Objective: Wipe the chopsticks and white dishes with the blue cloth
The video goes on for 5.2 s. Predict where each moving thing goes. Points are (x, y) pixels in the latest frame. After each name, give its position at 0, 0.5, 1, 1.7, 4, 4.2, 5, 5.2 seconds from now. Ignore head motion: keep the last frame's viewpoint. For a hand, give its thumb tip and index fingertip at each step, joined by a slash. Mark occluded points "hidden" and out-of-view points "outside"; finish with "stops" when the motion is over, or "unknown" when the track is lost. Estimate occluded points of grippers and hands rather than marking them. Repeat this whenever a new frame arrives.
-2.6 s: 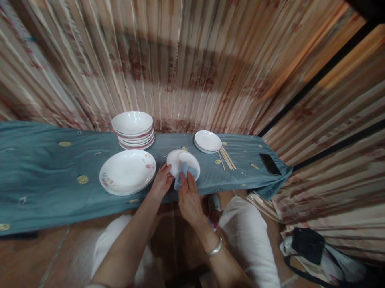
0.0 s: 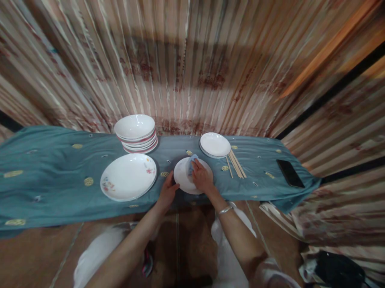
blue cloth: (191, 165) (176, 169) (187, 189) (213, 194) hidden (198, 177) (156, 202) (154, 202)
plain white dish: (193, 175) (195, 175) (194, 177) (195, 175) (216, 144) stops
left hand: (180, 185)/(179, 170) (173, 175)/(176, 171) (173, 173)/(176, 171) (182, 179)/(176, 173) unknown
right hand: (193, 171)/(191, 162) (179, 180)/(173, 168) (191, 191)/(178, 189) (212, 182)/(210, 187) unknown

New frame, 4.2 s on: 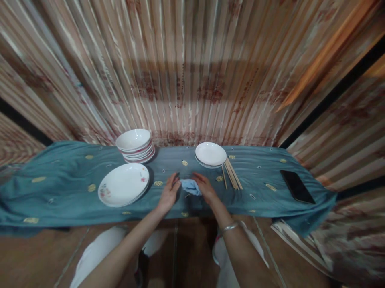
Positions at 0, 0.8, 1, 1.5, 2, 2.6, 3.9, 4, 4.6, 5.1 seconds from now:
blue cloth: (190, 187) (146, 210) (143, 209) (142, 212) (163, 212) (201, 181) (184, 171) (181, 169) (175, 189) (188, 201)
white dish with flower print: (124, 184) (124, 184) (125, 186) (123, 186) (136, 184) (184, 187) (187, 183) stops
left hand: (180, 180)/(178, 173) (107, 184)/(96, 177) (111, 190)/(105, 183) (111, 189)/(106, 183) (122, 192)/(110, 178) (174, 191)/(166, 177) (171, 182)/(171, 176) stops
right hand: (192, 178)/(191, 173) (142, 199)/(152, 179) (139, 199)/(148, 178) (138, 200)/(147, 179) (158, 198)/(162, 181) (207, 177)/(205, 169) (184, 177)/(182, 168) (181, 177)/(179, 169) (174, 187)/(169, 188) (188, 200)/(181, 202)

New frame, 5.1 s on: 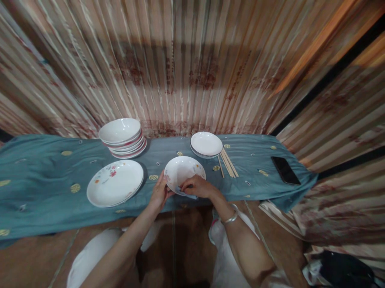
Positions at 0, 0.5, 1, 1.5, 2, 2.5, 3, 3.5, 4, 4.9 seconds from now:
blue cloth: (186, 193) (197, 175) (192, 168) (180, 167) (171, 180) (185, 191) (197, 179) hidden hidden (169, 169)
right hand: (186, 192)/(180, 194) (196, 178)/(195, 178) (191, 175)/(188, 173) (183, 178)/(176, 169) (179, 186)/(169, 185) (193, 193)/(184, 197) (200, 181)/(197, 184) (198, 173)/(194, 171) unknown

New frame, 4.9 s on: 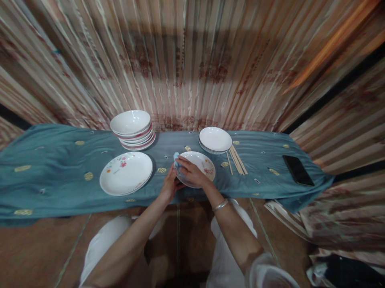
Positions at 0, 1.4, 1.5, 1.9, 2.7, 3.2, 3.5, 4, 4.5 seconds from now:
blue cloth: (177, 162) (203, 189) (206, 187) (208, 170) (201, 157) (187, 160) (180, 167) (190, 184) (215, 179)
right hand: (180, 169)/(174, 160) (207, 187)/(200, 191) (209, 185)/(202, 189) (212, 174)/(205, 174) (201, 163)/(200, 153) (186, 168)/(187, 155) (182, 172)/(179, 163) (195, 186)/(184, 186) (217, 176)/(213, 172)

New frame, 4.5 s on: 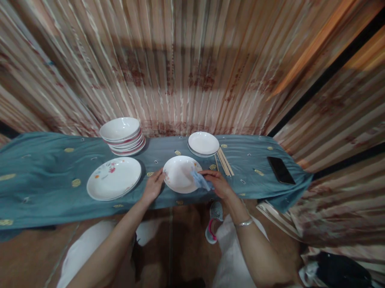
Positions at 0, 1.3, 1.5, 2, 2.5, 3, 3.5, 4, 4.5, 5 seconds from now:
blue cloth: (201, 180) (212, 169) (212, 168) (200, 168) (164, 173) (157, 158) (181, 154) (190, 170) (180, 182) (163, 180)
white dish with flower print: (183, 174) (185, 173) (181, 171) (177, 174) (177, 175) (173, 171) (171, 172) stops
left hand: (166, 171)/(167, 169) (183, 187)/(184, 186) (176, 178)/(177, 177) (165, 174)/(166, 172) (164, 174)/(165, 173) (159, 170)/(162, 169) (158, 170)/(161, 169) (157, 172)/(159, 169) (158, 173)/(160, 169) (150, 172)/(158, 168)
right hand: (203, 177)/(199, 173) (214, 162)/(210, 160) (214, 162)/(210, 159) (201, 163)/(198, 159) (168, 170)/(162, 163) (157, 165)/(154, 158) (181, 157)/(182, 150) (185, 176)/(191, 167) (174, 194)/(181, 180) (167, 195)/(159, 182)

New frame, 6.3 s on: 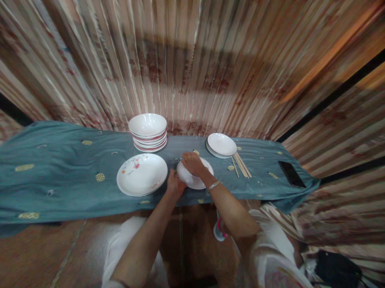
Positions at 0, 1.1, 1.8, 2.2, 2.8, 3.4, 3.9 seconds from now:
blue cloth: hidden (210, 170) (209, 180) (199, 175) (178, 171) (177, 162) hidden
right hand: (183, 159)/(182, 159) (212, 168)/(209, 163) (206, 188)/(211, 176) (198, 190)/(198, 175) (181, 184)/(175, 176) (177, 169)/(177, 168) (188, 157)/(186, 157)

